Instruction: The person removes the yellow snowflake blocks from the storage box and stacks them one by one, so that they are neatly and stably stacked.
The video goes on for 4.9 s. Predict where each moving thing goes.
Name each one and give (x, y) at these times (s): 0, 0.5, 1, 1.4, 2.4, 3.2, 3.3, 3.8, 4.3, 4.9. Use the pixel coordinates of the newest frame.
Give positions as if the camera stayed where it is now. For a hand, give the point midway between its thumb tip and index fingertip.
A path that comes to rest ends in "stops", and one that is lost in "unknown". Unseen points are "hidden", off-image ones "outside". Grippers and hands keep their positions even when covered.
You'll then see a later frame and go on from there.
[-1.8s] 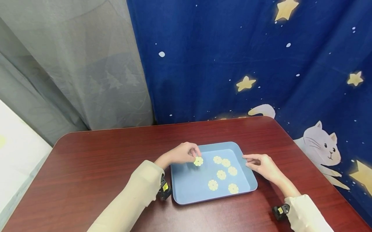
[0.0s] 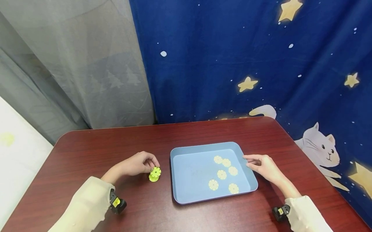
left hand: (151, 169) (149, 173) (147, 173) (148, 173) (162, 165) (192, 169) (195, 171) (203, 175) (208, 180) (208, 182)

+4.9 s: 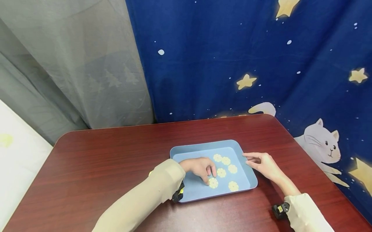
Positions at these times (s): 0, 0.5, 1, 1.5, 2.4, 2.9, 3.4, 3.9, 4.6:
yellow snowflake block: (213, 183) (214, 183) (214, 184) (213, 183) (213, 183) (213, 182) (213, 182) (210, 180) (204, 178)
left hand: (208, 181) (210, 184) (210, 184) (208, 183) (208, 183) (208, 181) (208, 179) (207, 177) (200, 174)

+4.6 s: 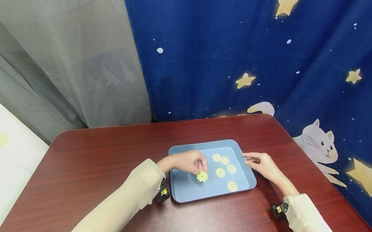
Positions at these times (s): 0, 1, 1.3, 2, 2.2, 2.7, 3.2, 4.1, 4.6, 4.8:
yellow snowflake block: (202, 177) (179, 172) (173, 173) (153, 173) stops
left hand: (198, 173) (174, 169) (168, 170) (148, 170) (147, 170) (146, 173) (147, 172) (147, 168) (167, 162) (175, 161)

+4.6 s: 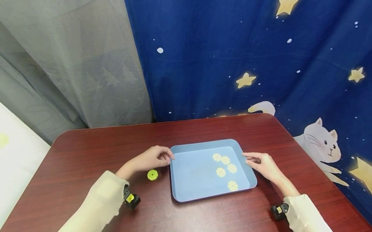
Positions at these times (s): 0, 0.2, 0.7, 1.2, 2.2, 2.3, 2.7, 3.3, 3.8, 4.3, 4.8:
left hand: (167, 162) (176, 161) (192, 161) (204, 166) (215, 171) (216, 171) (216, 172) (216, 172) (216, 172) (216, 172) (215, 169)

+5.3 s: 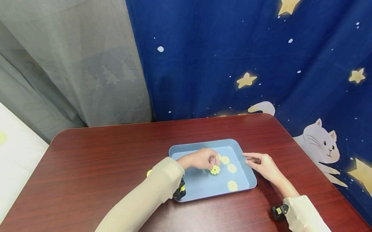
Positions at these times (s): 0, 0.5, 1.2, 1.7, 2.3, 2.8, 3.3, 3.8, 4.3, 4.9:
yellow snowflake block: (215, 169) (207, 165) (189, 162) (177, 160) (160, 167) (153, 173) (152, 175) stops
left hand: (211, 167) (203, 163) (185, 159) (172, 157) (155, 165) (148, 169) (147, 171) (146, 172) (146, 171) (157, 164)

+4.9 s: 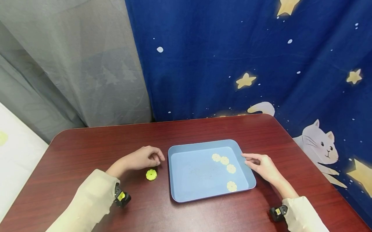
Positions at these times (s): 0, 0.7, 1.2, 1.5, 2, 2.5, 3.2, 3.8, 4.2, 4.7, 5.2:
left hand: (156, 163) (187, 162) (203, 171) (212, 173) (220, 175) (224, 179) (227, 183) stops

